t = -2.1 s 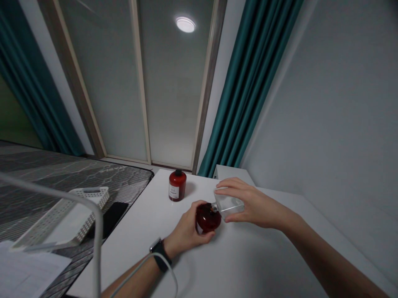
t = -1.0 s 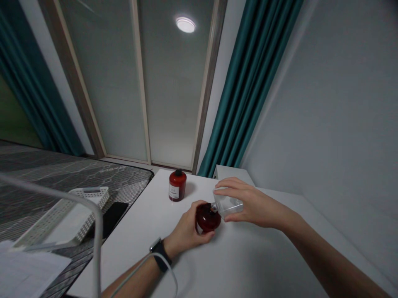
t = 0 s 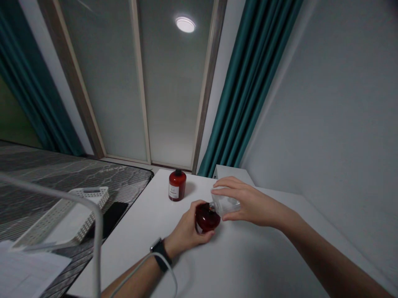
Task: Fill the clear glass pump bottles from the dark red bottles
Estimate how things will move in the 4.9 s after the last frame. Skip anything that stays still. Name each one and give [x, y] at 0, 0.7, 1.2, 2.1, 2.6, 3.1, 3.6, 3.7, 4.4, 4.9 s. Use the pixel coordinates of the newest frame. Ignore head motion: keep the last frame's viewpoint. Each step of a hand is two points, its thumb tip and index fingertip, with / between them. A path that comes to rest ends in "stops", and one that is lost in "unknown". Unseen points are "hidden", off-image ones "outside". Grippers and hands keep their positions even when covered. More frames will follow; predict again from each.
clear square glass bottle: [226, 202] [225, 202] [224, 202] [224, 202] [223, 202] [223, 202] [223, 202] [224, 202] [231, 204] [234, 207]

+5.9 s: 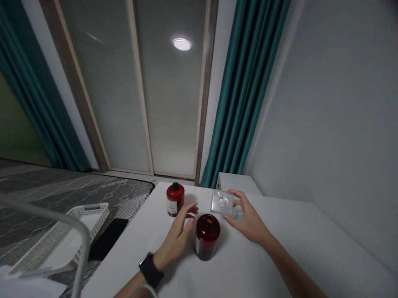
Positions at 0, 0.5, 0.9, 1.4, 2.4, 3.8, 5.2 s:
uncapped dark red bottle: [206, 237] [206, 237] [206, 237] [206, 237] [209, 220] stops
clear square glass bottle: [223, 203] [210, 196] [212, 194] [205, 190] [203, 182] [209, 183] [212, 189]
left hand: [193, 217]/[198, 205] [200, 198]/[200, 180] [206, 201]/[209, 180] [199, 201]/[204, 176] [199, 192]/[200, 170] [205, 193]/[205, 169] [207, 201]/[207, 172]
right hand: [227, 215]/[229, 193] [214, 206]/[215, 186] [217, 207]/[217, 187] [224, 219]/[217, 212] [207, 222]/[212, 205] [220, 224]/[212, 209] [218, 198]/[216, 180]

